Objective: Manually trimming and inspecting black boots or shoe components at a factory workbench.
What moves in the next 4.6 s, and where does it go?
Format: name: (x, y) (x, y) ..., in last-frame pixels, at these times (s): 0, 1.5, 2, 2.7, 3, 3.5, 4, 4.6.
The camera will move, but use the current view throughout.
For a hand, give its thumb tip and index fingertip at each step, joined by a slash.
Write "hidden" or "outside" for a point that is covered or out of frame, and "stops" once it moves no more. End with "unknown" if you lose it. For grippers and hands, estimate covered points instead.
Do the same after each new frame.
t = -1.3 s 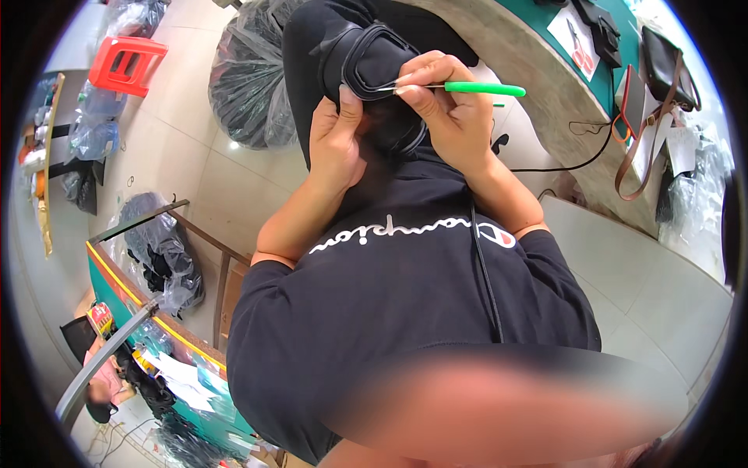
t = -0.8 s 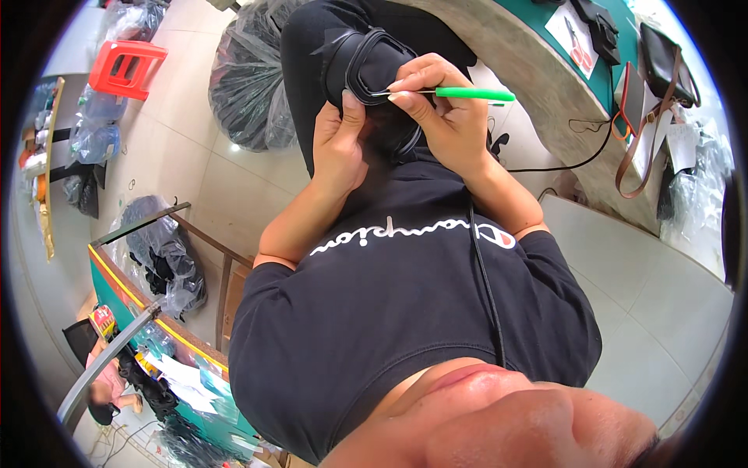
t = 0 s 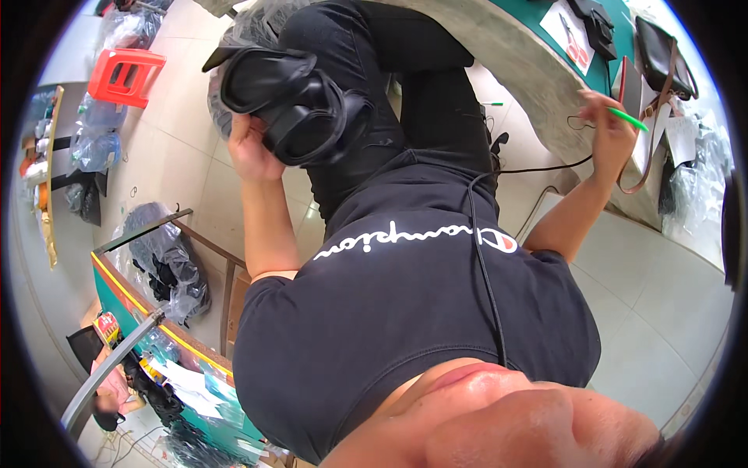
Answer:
black leather piece with piped edges: (292, 105) (368, 93) (363, 95) (364, 94) (366, 85) (373, 92) (394, 123) (374, 109)
green-handled awl: (617, 113) (456, 98) (447, 101) (447, 101) (428, 158) (497, 115) (462, 78) (454, 66)
left hand: (232, 107)/(254, 77) (380, 150)/(384, 105) (379, 148)/(379, 107) (372, 151)/(392, 123) (375, 147)/(389, 124) (325, 113)/(350, 72) (362, 91)/(398, 94) (339, 85)/(361, 78)
right hand: (596, 102)/(593, 98) (412, 107)/(406, 105) (399, 116)/(400, 110) (400, 115)/(402, 109) (385, 129)/(391, 115) (460, 82)/(465, 78) (441, 75)/(429, 78) (447, 68)/(432, 80)

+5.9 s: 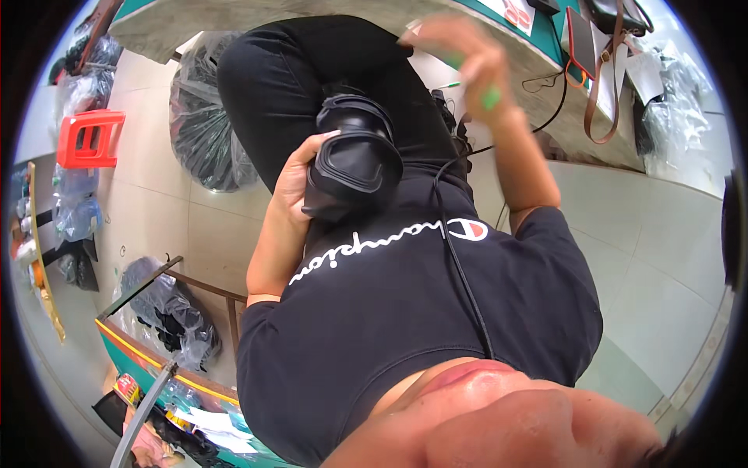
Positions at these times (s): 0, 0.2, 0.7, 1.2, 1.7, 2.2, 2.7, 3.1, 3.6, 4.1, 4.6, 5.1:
black leather piece with piped edges: (354, 161) (362, 160) (366, 164) (360, 161) (361, 160) (365, 164) (365, 164) (364, 165) (363, 167) (366, 175) (335, 122) (326, 139)
green-handled awl: (482, 87) (537, 17) (498, 75) (474, 121) (475, 120) (476, 122) (470, 121) (463, 122) (450, 122) (425, 113) (418, 90) (538, 109)
pink-handled scissors: (512, 9) (525, 15) (466, 56) (410, 108) (412, 108) (412, 109) (406, 110) (397, 113) (382, 115) (356, 116) (375, 66) (490, 142)
left hand: (328, 134)/(351, 132) (336, 130)/(355, 131) (340, 132)/(358, 130) (334, 124)/(365, 121) (330, 128)/(371, 121) (331, 132)/(375, 124) (330, 132)/(376, 121) (340, 135)/(385, 125) (344, 134)/(387, 126) (342, 131)/(373, 123) (307, 111)/(320, 96) (283, 102)/(296, 99)
right hand: (436, 62)/(421, 48) (543, 14)/(543, 6) (479, 60)/(474, 37) (445, 108)/(414, 84) (443, 111)/(418, 84) (443, 110)/(418, 85) (436, 115)/(412, 86) (428, 117)/(403, 88) (418, 113)/(389, 89) (395, 125)/(367, 101) (367, 77)/(368, 58) (544, 159)/(525, 148)

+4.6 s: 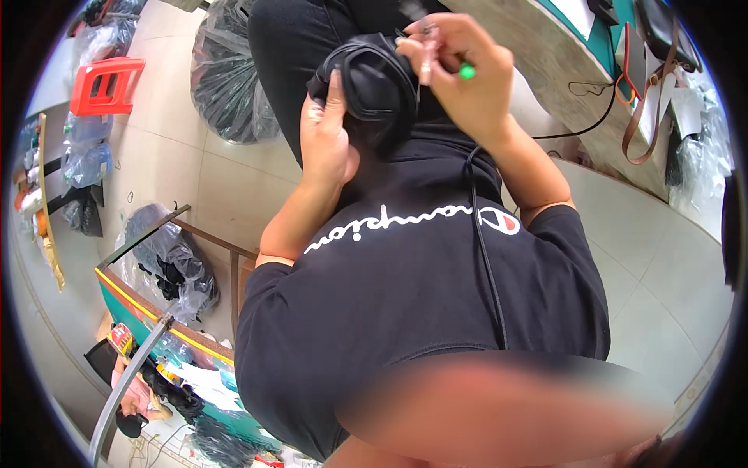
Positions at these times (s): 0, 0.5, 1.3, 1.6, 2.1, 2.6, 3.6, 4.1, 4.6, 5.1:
black leather piece with piped edges: (369, 91) (357, 108) (398, 149) (400, 153) (401, 156) (403, 157) (391, 157) (374, 126) (382, 141) (381, 122)
green-handled awl: (466, 70) (591, 117) (487, 90) (487, 88) (489, 88) (476, 90) (445, 106) (456, 130) (438, 122) (458, 72)
pink-handled scissors: (428, 37) (539, 140) (439, 83) (440, 81) (441, 83) (429, 87) (388, 120) (406, 148) (392, 138) (410, 63)
left hand: (339, 76)/(354, 61) (312, 63)/(327, 61) (386, 93)/(406, 99) (387, 96)/(413, 106) (386, 97)/(412, 112) (400, 111)/(422, 117) (391, 91)/(404, 100) (361, 62)/(381, 67) (375, 69)/(396, 76) (362, 58)/(384, 64)
right hand: (411, 48)/(416, 27) (588, 170)/(570, 152) (451, 66)/(425, 43) (450, 64)/(426, 41) (454, 62)/(427, 44) (441, 68)/(410, 49) (416, 107)/(390, 85) (422, 126)/(394, 101) (403, 121)/(380, 95) (432, 61)/(406, 38)

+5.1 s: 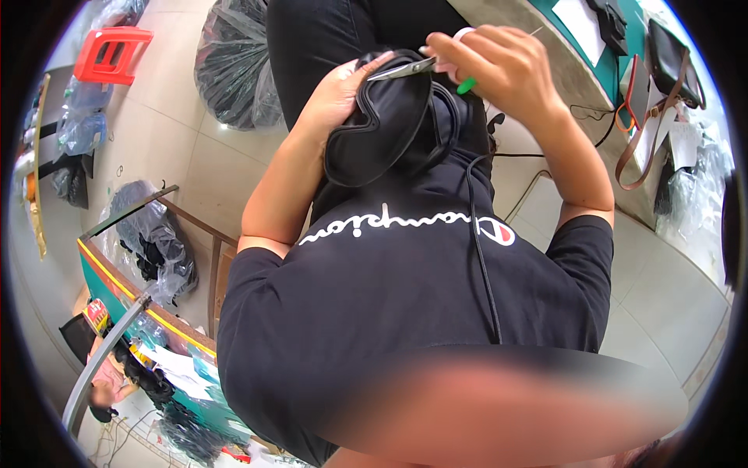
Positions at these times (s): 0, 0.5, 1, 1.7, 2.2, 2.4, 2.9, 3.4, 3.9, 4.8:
black leather piece with piped edges: (388, 119) (383, 107) (359, 90) (357, 90) (356, 90) (350, 85) (353, 86) (362, 88) (370, 96) (381, 94)
green-handled awl: (472, 81) (506, 99) (458, 145) (453, 145) (459, 136) (450, 140) (446, 141) (453, 134) (468, 104) (436, 116)
pink-handled scissors: (428, 66) (460, 70) (420, 132) (413, 132) (421, 128) (412, 129) (409, 130) (416, 125) (431, 76) (413, 99)
left hand: (379, 55)/(399, 64) (350, 39)/(366, 42) (286, 55)/(309, 56) (286, 55)/(309, 57) (290, 50)/(311, 52) (275, 54)/(303, 54) (280, 52)/(304, 53) (307, 48)/(319, 48) (325, 45)/(337, 45) (369, 52)/(373, 58)
right hand: (448, 67)/(428, 41) (456, 99)/(458, 85) (418, 158)/(423, 149) (414, 164)/(416, 155) (426, 157)/(427, 147) (413, 162)/(416, 154) (410, 160)/(413, 154) (425, 146)/(432, 137) (405, 114)/(402, 92) (397, 117)/(416, 106)

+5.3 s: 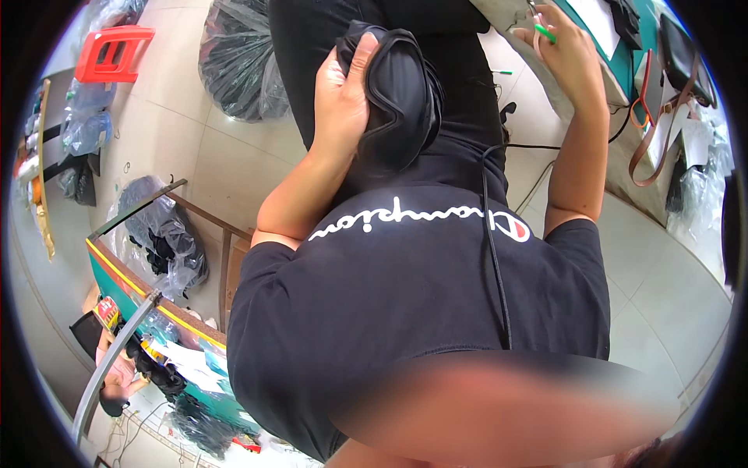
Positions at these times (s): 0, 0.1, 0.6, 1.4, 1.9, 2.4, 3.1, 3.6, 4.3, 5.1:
black leather piece with piped edges: (395, 98) (393, 95) (400, 70) (415, 106) (412, 110) (413, 111) (418, 109) stops
green-handled awl: (546, 33) (532, 65) (469, 116) (503, 74) (500, 74) (503, 72) (506, 72) (510, 69) (513, 68) (519, 75)
pink-handled scissors: (535, 19) (519, 52) (451, 90) (471, 64) (468, 68) (470, 68) (472, 65) (475, 62) (477, 60) (483, 64)
left hand: (368, 37)/(384, 44) (356, 34)/(374, 37) (418, 79)/(417, 63) (397, 71)/(425, 83) (395, 80)/(419, 92) (399, 81)/(430, 91) (407, 65)/(447, 85) (407, 64)/(438, 84) (406, 58)/(444, 83) (417, 60)/(438, 85)
right hand: (522, 27)/(538, 23) (499, 61)/(513, 57) (423, 111)/(450, 107) (477, 54)/(477, 37) (478, 55)/(469, 34) (481, 52)/(475, 34) (480, 47)/(476, 32) (486, 41)/(482, 29) (490, 41)/(485, 29) (499, 46)/(490, 31)

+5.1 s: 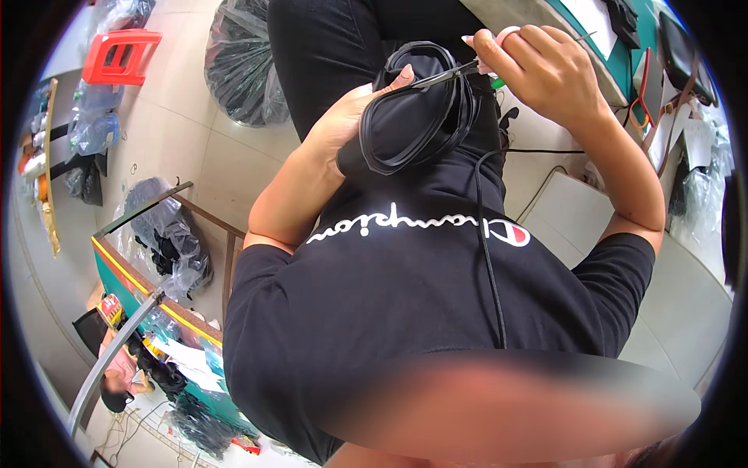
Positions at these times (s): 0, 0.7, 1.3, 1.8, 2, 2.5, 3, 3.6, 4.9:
black leather piece with piped edges: (411, 112) (415, 113) (376, 93) (365, 97) (369, 93) (414, 112) (406, 100) (366, 34) (426, 80)
green-handled awl: (507, 77) (503, 80) outside (616, 28) (612, 8) (494, 52) (494, 49) (645, 116) (567, 74)
pink-handled scissors: (470, 68) (468, 68) outside (607, 38) (603, 29) stops
left hand: (405, 66)/(428, 91) (407, 68)/(429, 89) (339, 81)/(356, 75) (315, 101)/(327, 82) (333, 68)/(351, 64) (380, 62)/(412, 72) (381, 77)/(406, 73) (281, 58)/(302, 39) (411, 100)/(414, 75)
right hand: (487, 50)/(476, 34) (489, 47)/(477, 32) outside (598, 27)/(612, 38) (598, 12)/(601, 13) (477, 50)/(461, 52) (478, 49)/(455, 48) (637, 81)/(631, 78) (532, 77)/(513, 75)

